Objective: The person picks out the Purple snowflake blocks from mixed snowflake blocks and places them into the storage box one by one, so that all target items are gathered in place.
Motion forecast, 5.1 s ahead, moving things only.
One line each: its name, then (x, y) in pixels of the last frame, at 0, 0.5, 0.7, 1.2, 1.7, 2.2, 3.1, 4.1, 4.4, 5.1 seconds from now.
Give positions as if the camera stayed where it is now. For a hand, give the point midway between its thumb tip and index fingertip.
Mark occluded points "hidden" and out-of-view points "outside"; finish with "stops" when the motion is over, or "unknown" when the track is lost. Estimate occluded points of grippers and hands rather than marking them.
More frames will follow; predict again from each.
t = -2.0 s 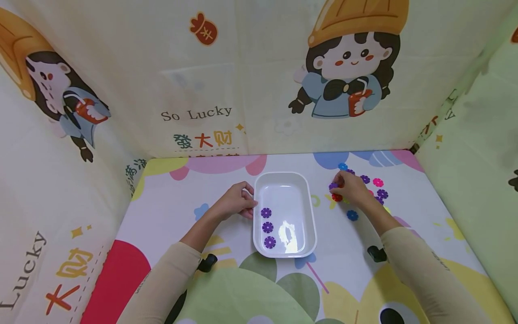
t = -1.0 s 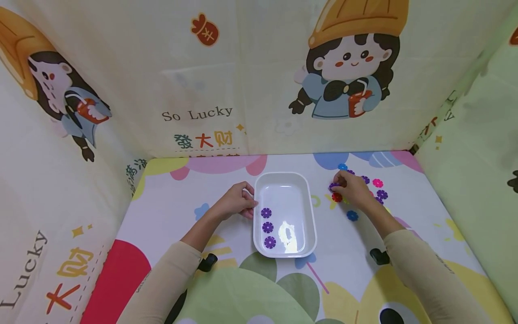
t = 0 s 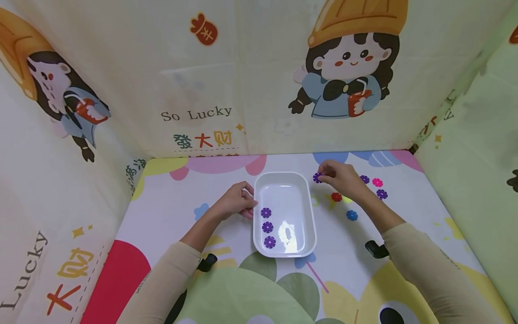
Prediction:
purple snowflake block: (317, 178) (299, 180) (293, 182) (280, 190) (271, 196) (268, 196) (266, 200) stops
right hand: (319, 176) (300, 179) (294, 181) (279, 189) (271, 194) (267, 194) (266, 196) (268, 195) (273, 195) (310, 192)

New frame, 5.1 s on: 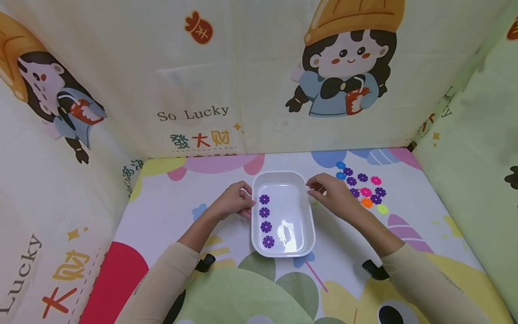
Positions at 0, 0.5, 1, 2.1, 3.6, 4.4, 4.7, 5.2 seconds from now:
purple snowflake block: (355, 193) (355, 193) (355, 193) (353, 192) (350, 187) (323, 188) (315, 190) (300, 199)
right hand: (309, 191) (342, 198) (357, 194) (355, 194) (352, 187) (324, 189) (315, 191) (300, 200)

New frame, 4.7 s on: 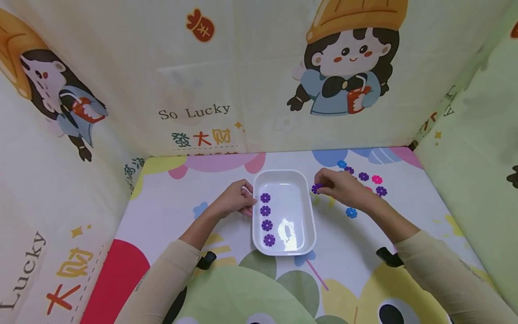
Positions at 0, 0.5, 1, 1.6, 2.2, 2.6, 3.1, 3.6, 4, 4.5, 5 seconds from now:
purple snowflake block: (316, 189) (301, 197) (289, 209) (283, 221) (282, 232) (282, 235) stops
right hand: (316, 190) (301, 199) (288, 212) (281, 224) (278, 234) (278, 237) (278, 239) (278, 240) (278, 238) (284, 230) (306, 212)

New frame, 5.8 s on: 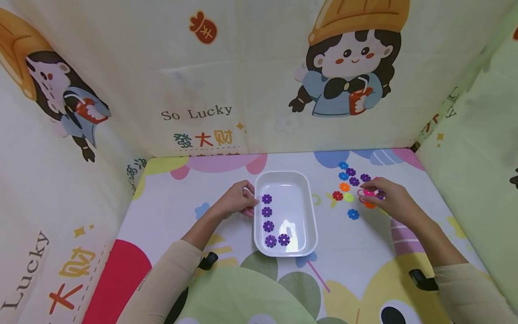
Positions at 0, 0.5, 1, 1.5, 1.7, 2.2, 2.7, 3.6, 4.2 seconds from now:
purple snowflake block: (379, 200) (379, 200) (378, 199) (379, 198) (379, 198) (378, 198) (378, 196) (354, 194) (330, 195)
right hand: (364, 196) (378, 199) (380, 202) (381, 201) (382, 201) (382, 200) (380, 198) (358, 195) (332, 196)

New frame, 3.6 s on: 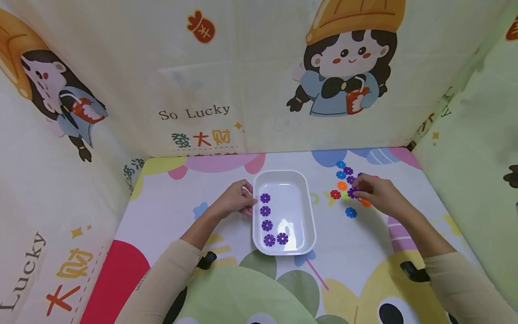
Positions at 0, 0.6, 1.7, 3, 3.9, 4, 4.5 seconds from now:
purple snowflake block: (352, 193) (328, 194) (290, 206) (280, 221) stops
right hand: (356, 194) (330, 195) (290, 208) (276, 221) stops

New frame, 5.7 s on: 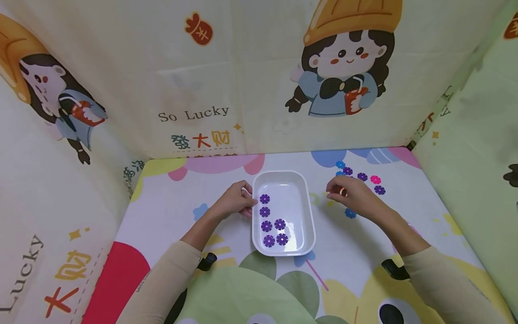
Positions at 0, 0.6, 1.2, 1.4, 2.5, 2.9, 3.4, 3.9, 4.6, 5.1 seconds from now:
purple snowflake block: (380, 190) (380, 190) (380, 190) (378, 189) (379, 189) (377, 188) (365, 185) (343, 182) (308, 180) (290, 189)
right hand: (329, 196) (369, 187) (382, 188) (384, 189) (385, 189) (383, 187) (370, 183) (348, 181) (310, 180) (289, 189)

